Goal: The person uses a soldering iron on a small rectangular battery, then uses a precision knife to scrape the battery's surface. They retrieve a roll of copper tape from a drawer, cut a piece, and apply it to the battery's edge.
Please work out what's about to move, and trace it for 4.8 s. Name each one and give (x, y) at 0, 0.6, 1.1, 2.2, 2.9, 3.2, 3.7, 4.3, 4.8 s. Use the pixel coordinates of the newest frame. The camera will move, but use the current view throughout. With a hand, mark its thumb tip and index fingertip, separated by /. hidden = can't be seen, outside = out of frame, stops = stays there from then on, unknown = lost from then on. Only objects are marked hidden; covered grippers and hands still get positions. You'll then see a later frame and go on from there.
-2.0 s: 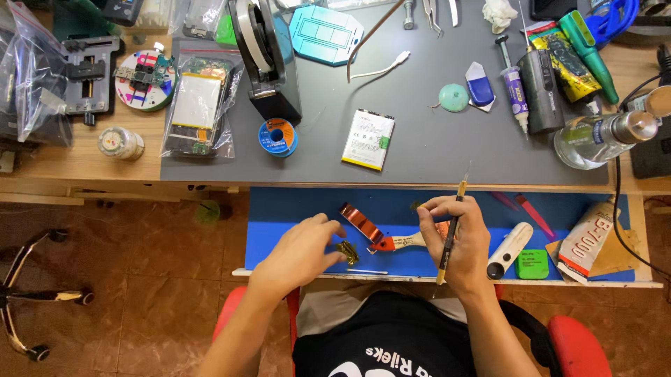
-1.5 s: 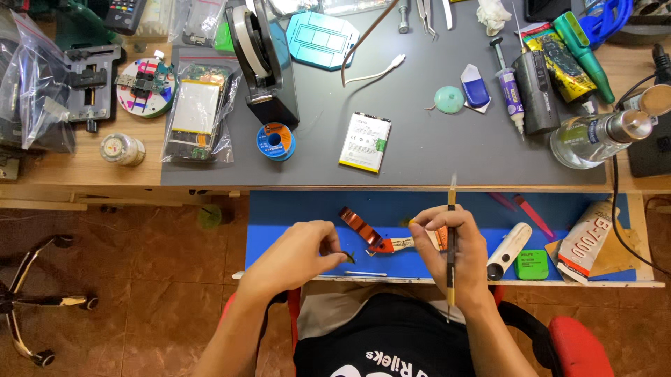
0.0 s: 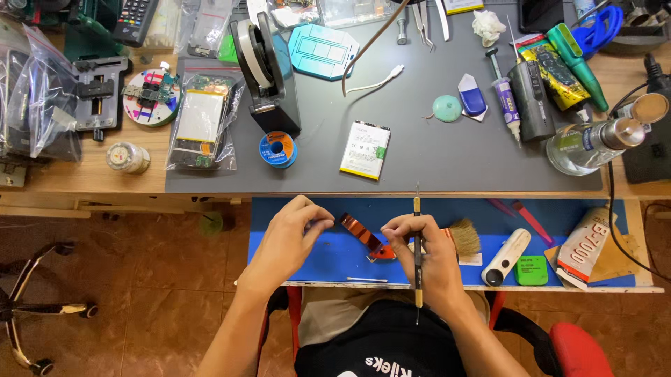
black and gold precision knife: (417, 254) (394, 260) (391, 259) (397, 259) (401, 251) (404, 260) (399, 258) (394, 251) (428, 266)
roll of copper-coloured tape: (360, 232) (361, 233) (369, 225) (381, 220) (372, 229) (365, 227) (366, 230) stops
left hand: (329, 221)/(332, 224) (347, 223)/(350, 227) (353, 228)/(353, 220) (360, 226)/(365, 220) (355, 224)/(356, 223) (345, 216)/(345, 215) (338, 213)/(340, 213) stops
right hand: (388, 236)/(398, 234) (366, 248)/(376, 243) (366, 248)/(380, 245) (370, 248)/(388, 249) (366, 234)/(388, 240) (375, 246)/(389, 249) (370, 245)/(387, 245) (364, 235)/(380, 237) (401, 250)/(389, 227)

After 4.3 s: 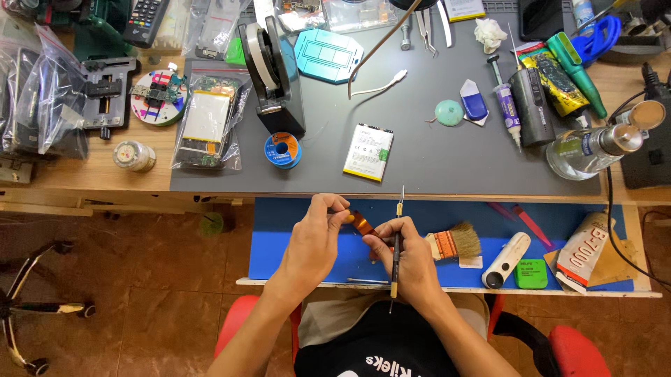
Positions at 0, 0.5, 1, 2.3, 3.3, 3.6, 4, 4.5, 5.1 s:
black and gold precision knife: (396, 251) (430, 265) (409, 262) (397, 263) (416, 258) (431, 254) (379, 282) (472, 164) (456, 148)
roll of copper-coloured tape: (369, 231) (370, 233) (368, 230) (371, 226) (379, 221) (386, 216) (361, 233) (363, 238) (363, 238)
strip of amber tape: hidden hidden hidden hidden (373, 235) (384, 240) (313, 212) (334, 211) (358, 206)
left hand: (340, 211)/(340, 210) (343, 214)/(342, 215) (345, 213)/(342, 214) (352, 220)/(348, 218) (365, 240)/(363, 234) (372, 247)/(372, 246) (306, 205)/(302, 204) (322, 206)/(324, 203) (347, 212)/(350, 210)
right hand: (367, 236)/(383, 237) (404, 249)/(392, 227) (379, 244)/(378, 233) (374, 243)/(371, 226) (386, 236)/(383, 216) (398, 235)/(402, 228) (362, 261)/(361, 265) (469, 160)/(471, 142) (367, 206)/(369, 205)

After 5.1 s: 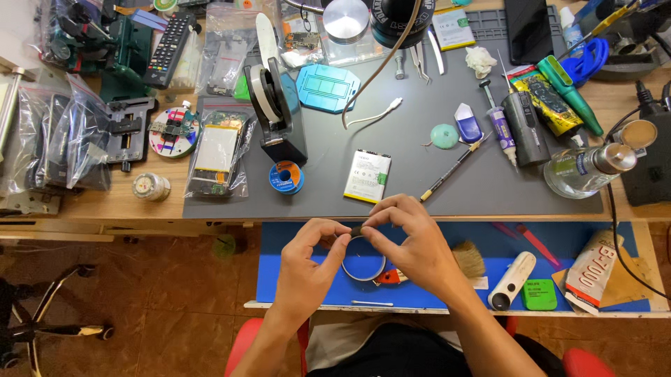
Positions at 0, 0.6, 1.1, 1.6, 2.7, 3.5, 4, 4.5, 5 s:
white rectangular phone battery: (367, 177) (371, 174) (390, 189) (394, 217) (378, 240) (379, 244) (383, 251) (378, 246) (378, 246)
strip of amber tape: (356, 230) (451, 218) (488, 205) (468, 174) (443, 185) (413, 237) (402, 230) (403, 221) (406, 237)
left hand: (345, 237)/(348, 235) (381, 188)/(351, 158) (383, 194)/(381, 185) (401, 230)/(396, 228) (384, 219)/(384, 208) (388, 221)/(392, 223) (391, 225)/(400, 228) (384, 219)/(393, 224) (388, 225)/(393, 220)
right hand: (365, 230)/(367, 230) (462, 222)/(461, 224) (482, 227)/(497, 207) (414, 243)/(470, 184) (407, 247)/(446, 193) (422, 236)/(427, 244) (411, 227)/(428, 247) (414, 228)/(415, 221) (399, 222)/(399, 221)

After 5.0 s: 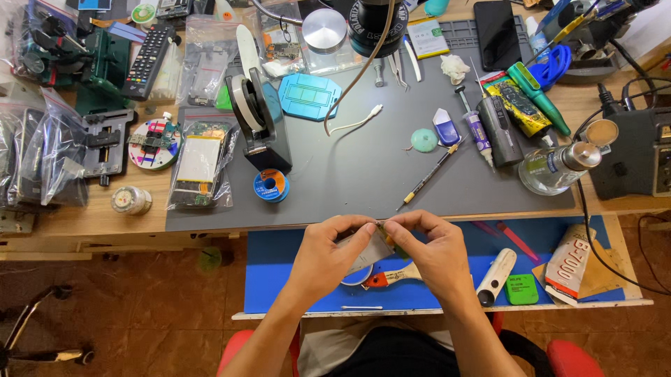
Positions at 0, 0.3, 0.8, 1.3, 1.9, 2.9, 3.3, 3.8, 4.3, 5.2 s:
white rectangular phone battery: (364, 249) (364, 249) (366, 252) (363, 251) (354, 238) (351, 238) (351, 240) (354, 242) (359, 240) (359, 244)
strip of amber tape: (391, 240) (390, 242) (390, 242) (389, 242) (381, 223) (366, 216) stops
left hand: (372, 228)/(377, 223) (372, 229)/(377, 224) (369, 231)/(378, 226) (377, 236)/(379, 226) (367, 230)/(368, 228) (350, 216)/(353, 212) (351, 216)/(354, 214) (353, 217)/(355, 214) (356, 216)/(360, 212) (355, 216)/(353, 216)
right hand: (383, 225)/(384, 224) (384, 223)/(384, 223) (382, 224)/(383, 223) (381, 224)/(382, 221) (375, 227)/(379, 209) (382, 228)/(385, 228) (379, 232)/(384, 229) (379, 229)/(388, 229) (381, 231)/(388, 211) (386, 235)/(379, 222)

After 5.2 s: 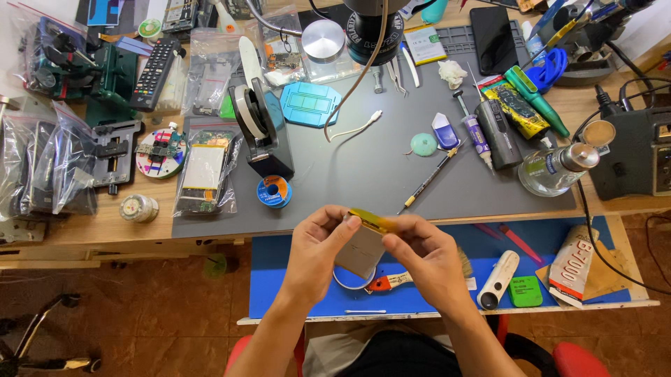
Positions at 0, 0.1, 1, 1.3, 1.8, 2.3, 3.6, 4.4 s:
white rectangular phone battery: (361, 247) (355, 258) (362, 272) (375, 248) (380, 258) (377, 260) stops
strip of amber tape: (371, 220) (367, 223) (367, 240) (380, 217) (385, 230) (379, 232) stops
left hand: (356, 220)/(355, 219) (351, 218)/(350, 199) (354, 236)/(392, 252) (377, 235)/(387, 219) (387, 245)/(392, 234) (378, 238)/(388, 228) (372, 234)/(379, 235) (371, 236)/(380, 236)
right hand: (387, 238)/(379, 225) (406, 245)/(379, 209) (383, 260)/(393, 268) (397, 242)/(398, 251) (406, 242)/(405, 238) (403, 247)/(398, 233) (396, 240)/(395, 242) (389, 241)/(388, 235)

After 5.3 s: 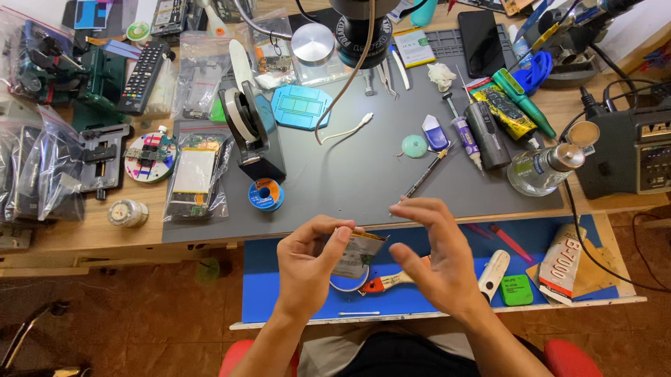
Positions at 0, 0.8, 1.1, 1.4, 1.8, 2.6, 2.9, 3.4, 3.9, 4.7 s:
white rectangular phone battery: (356, 253) (384, 256) (378, 254) (381, 239) (379, 240) (380, 243) (383, 242) (370, 232) (262, 206) (345, 232)
strip of amber tape: (366, 234) (379, 241) (378, 234) (382, 222) (375, 227) (374, 224) (379, 225) (365, 214) (241, 177) (344, 212)
left hand: (346, 229)/(354, 227) (372, 244)/(373, 235) (368, 238)/(370, 234) (362, 232)/(365, 228) (363, 234)/(364, 232) (363, 234)/(364, 230) (367, 235)/(367, 231) (351, 220)/(351, 216) (236, 192)/(248, 196) (343, 223)/(348, 224)
right hand: (396, 246)/(393, 211) (399, 244)/(400, 244) (394, 237)/(398, 244) (382, 232)/(388, 238) (376, 232)/(371, 229) (375, 229)/(375, 217) (386, 222)/(385, 221) (380, 206)/(383, 203) (325, 282)/(328, 265) (350, 274)/(364, 230)

